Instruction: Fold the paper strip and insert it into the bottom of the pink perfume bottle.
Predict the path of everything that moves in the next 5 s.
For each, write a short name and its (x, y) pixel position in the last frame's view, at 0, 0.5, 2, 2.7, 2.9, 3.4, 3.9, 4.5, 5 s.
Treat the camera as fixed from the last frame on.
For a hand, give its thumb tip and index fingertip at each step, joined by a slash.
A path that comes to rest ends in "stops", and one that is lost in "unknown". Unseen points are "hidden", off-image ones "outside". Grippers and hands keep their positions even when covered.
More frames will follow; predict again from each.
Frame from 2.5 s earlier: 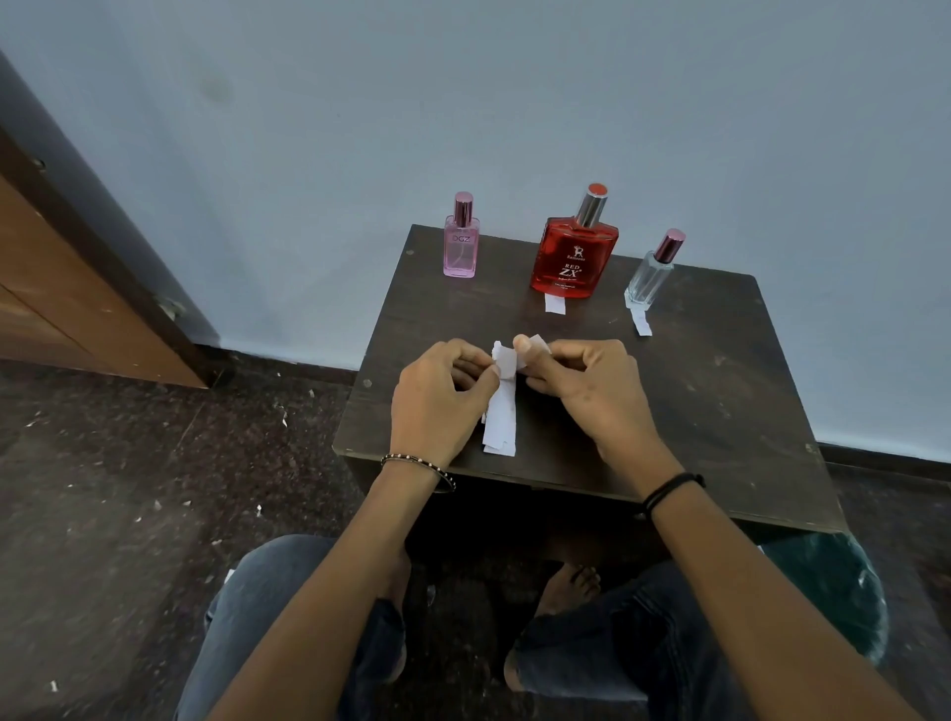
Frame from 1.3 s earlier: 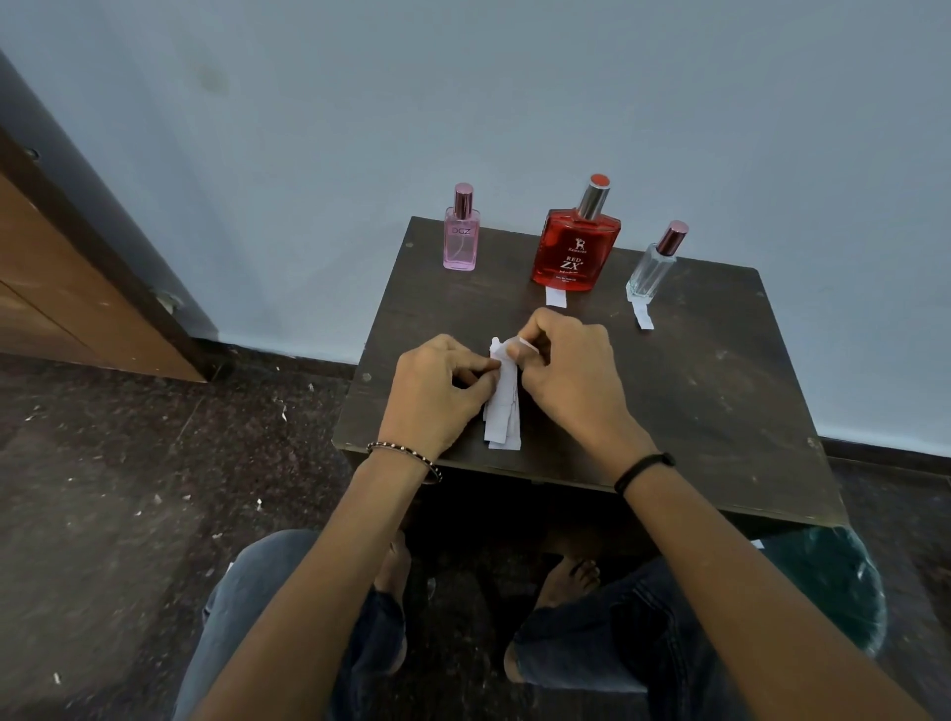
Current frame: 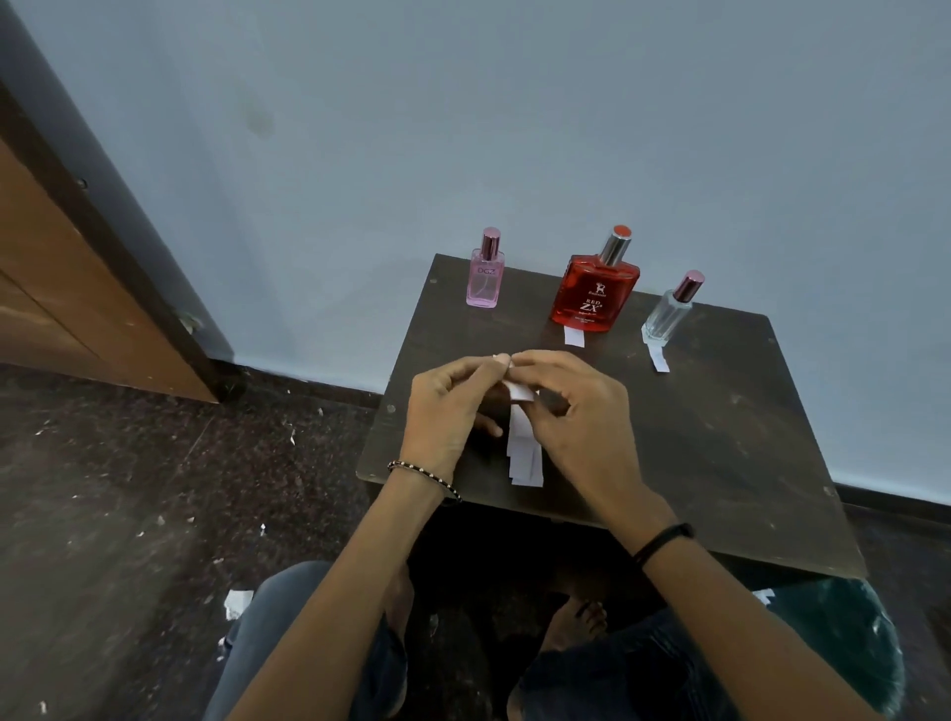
pink perfume bottle: (484, 281) (484, 281) (561, 410) (579, 406) (581, 403) (565, 405) (552, 412) (590, 387) (561, 405)
pink metallic bottle cap: (490, 242) (490, 242) (534, 353) (499, 339) (501, 343) (503, 350) stops
white paper strip: (519, 389) (470, 368) hidden (515, 369) stops
left hand: (497, 357)/(506, 365) (452, 343)/(448, 336) (534, 354)/(541, 354) (494, 332)/(508, 345) (494, 335)/(510, 344) (499, 341)/(512, 349) (503, 344)/(517, 354) (504, 345)/(517, 357) (502, 339)/(513, 346)
right hand: (523, 389)/(512, 362) (476, 285)/(516, 248) (533, 389)/(532, 393) (557, 395)/(534, 328) (582, 368)/(545, 318) (541, 386)/(532, 359) (527, 396)/(526, 358) (555, 379)/(585, 358) (550, 388)/(550, 376)

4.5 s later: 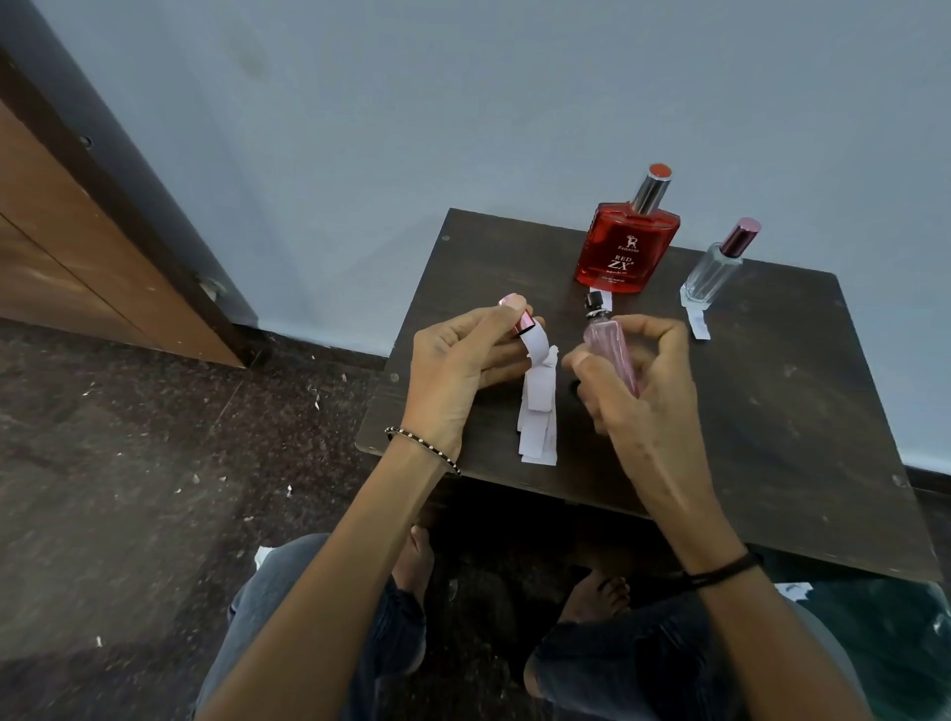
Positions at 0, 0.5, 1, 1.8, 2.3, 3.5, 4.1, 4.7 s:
pink perfume bottle: (612, 357) (579, 376) (570, 376) (735, 366) (858, 309) (819, 289) (826, 288) (812, 291)
pink metallic bottle cap: (520, 317) (521, 309) (541, 318) (730, 290) (876, 241) (855, 243) (868, 242) (850, 250)
white paper strip: (535, 342) (533, 338) (593, 330) (698, 316) (760, 354) (789, 346) (796, 339) (793, 330)
left hand: (514, 307)/(530, 322) (512, 300)/(526, 309) (529, 308)/(543, 318) (689, 258)/(688, 292) (745, 348)/(749, 326) (769, 330)/(769, 328) (777, 321)/(749, 302) (761, 330)/(757, 321)
right hand: (571, 347)/(608, 323) (566, 357)/(567, 344) (565, 357)/(558, 340) (739, 335)/(733, 322) (859, 283)/(864, 265) (817, 282)/(820, 265) (823, 281)/(823, 261) (802, 305)/(813, 271)

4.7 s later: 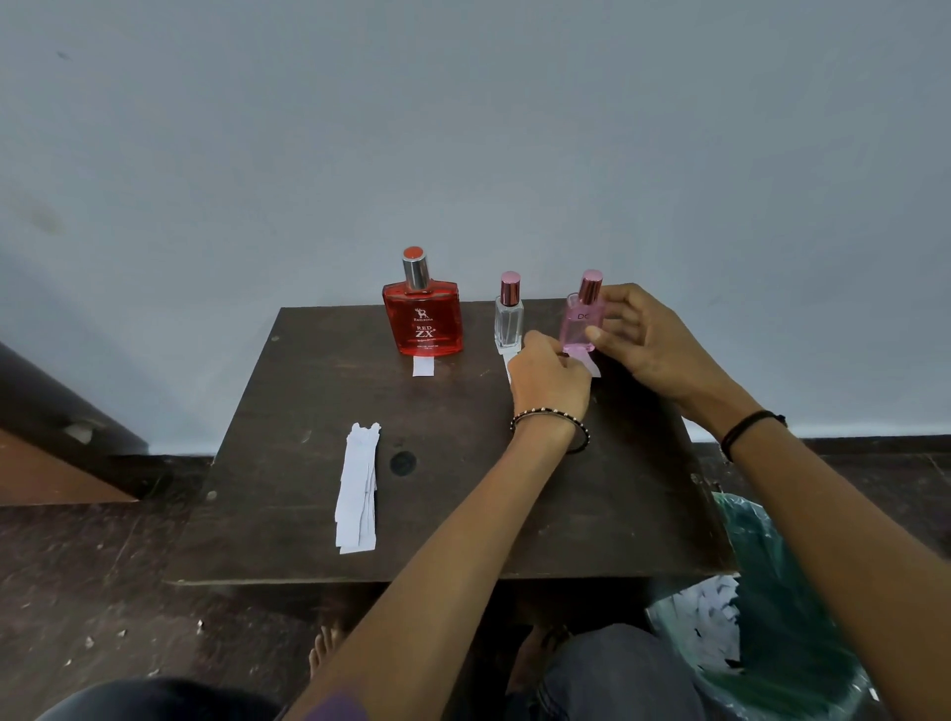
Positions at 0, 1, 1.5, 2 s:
stack of white paper strips: (357, 486) (357, 486) (353, 485) (286, 475)
left hand: (565, 363)/(561, 355) (469, 436)/(486, 427) (307, 486)/(324, 450) (251, 493)/(276, 462)
right hand: (585, 335)/(590, 303) (548, 423)/(540, 388) (343, 498)/(344, 464) (274, 529)/(280, 451)

